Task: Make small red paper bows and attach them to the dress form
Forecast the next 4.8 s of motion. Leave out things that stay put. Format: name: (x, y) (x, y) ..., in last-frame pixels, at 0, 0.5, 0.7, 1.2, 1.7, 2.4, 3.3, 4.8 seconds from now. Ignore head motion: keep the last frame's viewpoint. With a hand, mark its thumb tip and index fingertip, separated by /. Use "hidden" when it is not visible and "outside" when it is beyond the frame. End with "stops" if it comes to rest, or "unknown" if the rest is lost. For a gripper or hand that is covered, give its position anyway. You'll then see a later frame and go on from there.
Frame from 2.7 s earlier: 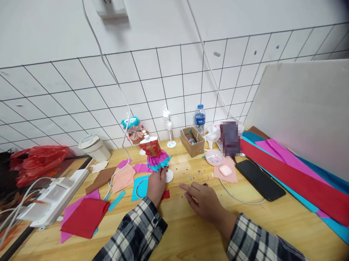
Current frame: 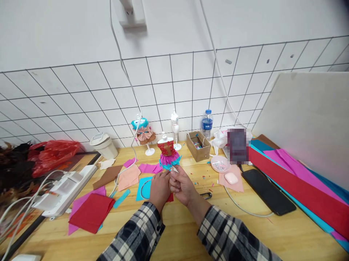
thin roll of double-sided tape: (147, 189) (147, 189) (147, 189) (147, 189) (152, 188) (146, 189) (168, 202) (169, 210)
black thread snips: (206, 195) (206, 195) (206, 195) (206, 195) (194, 203) (195, 203) (202, 192) (201, 192)
left hand: (173, 181)/(174, 175) (172, 179)/(174, 177) (172, 178)/(174, 172) (154, 196)/(152, 196) (153, 194)/(155, 197) (151, 192)/(150, 194) (169, 209)/(167, 200) (177, 220)/(176, 205)
right hand: (171, 173)/(174, 169) (171, 175)/(174, 173) (173, 178)/(173, 171) (193, 205)/(188, 201) (193, 200)/(188, 196) (195, 201)/(191, 200) (190, 202)/(186, 194) (185, 219)/(178, 215)

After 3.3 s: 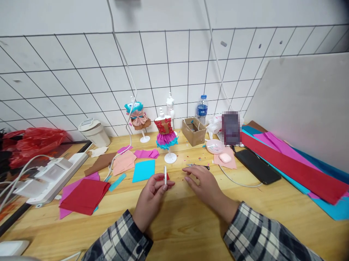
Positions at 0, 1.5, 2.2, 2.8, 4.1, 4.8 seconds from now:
thin roll of double-sided tape: (165, 178) (167, 184) (170, 185) (168, 186) (140, 176) (139, 176)
left hand: (167, 183)/(164, 177) (175, 194)/(174, 181) (176, 195)/(177, 185) (165, 190)/(169, 194) (148, 177)/(149, 170) (167, 188)/(168, 191)
right hand: (187, 177)/(183, 170) (182, 192)/(175, 189) (180, 189)/(180, 193) (184, 184)/(185, 187) (183, 184)/(185, 190) (214, 151)/(216, 144)

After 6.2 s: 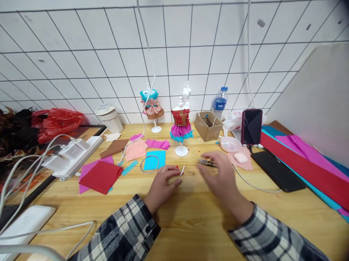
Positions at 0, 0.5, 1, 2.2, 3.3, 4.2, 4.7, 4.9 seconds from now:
short white tape strip: (182, 170) (185, 173) (182, 180) (182, 183) (183, 184) (183, 183) (187, 179) (191, 173)
left hand: (181, 180)/(183, 175) (185, 189)/(189, 176) (181, 180)/(182, 182) (180, 184)/(182, 187) (182, 184)/(185, 186) (181, 184)/(183, 186) (181, 185)/(184, 186) (182, 188)/(183, 190)
right hand: (205, 161)/(208, 152) (189, 177)/(186, 176) (186, 183)/(181, 181) (185, 185)/(184, 185) (187, 184)/(186, 185) (185, 184)/(184, 184) (190, 177)/(191, 178) (192, 175)/(192, 176)

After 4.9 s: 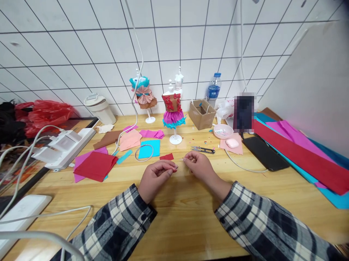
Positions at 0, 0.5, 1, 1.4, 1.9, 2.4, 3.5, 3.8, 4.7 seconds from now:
short white tape strip: (183, 159) (197, 128) (203, 108) hidden hidden hidden hidden hidden hidden
left hand: (173, 171)/(174, 172) (170, 167)/(170, 168) (170, 163)/(170, 165) (165, 161)/(164, 163) (165, 165)/(164, 167) (169, 168)/(170, 170) (174, 164)/(175, 173) (177, 165)/(174, 176) (200, 177)/(197, 169)
right hand: (184, 160)/(185, 161) (199, 127)/(201, 128) (208, 110)/(205, 107) (197, 119)/(192, 115) (174, 172)/(170, 167) (175, 170)/(174, 171) (176, 171)/(173, 163) (177, 169)/(175, 167) (200, 156)/(199, 158)

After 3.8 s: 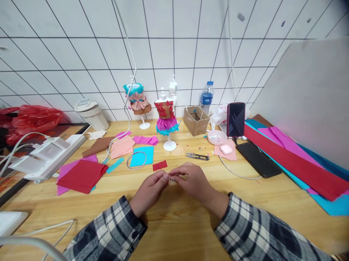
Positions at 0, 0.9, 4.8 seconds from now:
left hand: (170, 175)/(167, 186) (195, 186)/(191, 178) (190, 191)/(180, 184)
right hand: (170, 178)/(168, 177) (195, 163)/(194, 165) unknown

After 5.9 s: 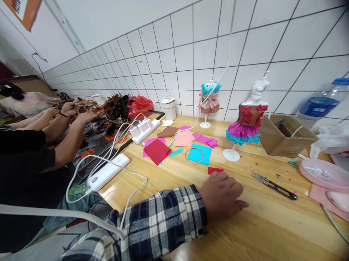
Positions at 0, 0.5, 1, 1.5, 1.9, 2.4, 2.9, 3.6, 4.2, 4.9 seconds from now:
small red paper rectangle: (215, 170) (219, 172) (238, 192) (232, 179) (231, 176) (231, 175) (232, 176) (231, 176) (232, 178) (233, 180)
left hand: (251, 209)/(235, 194) (220, 173)/(217, 175) (235, 191)/(233, 191) (228, 186)/(235, 186) (230, 188)/(235, 187) (233, 188)/(230, 188) (233, 186)/(229, 186) stops

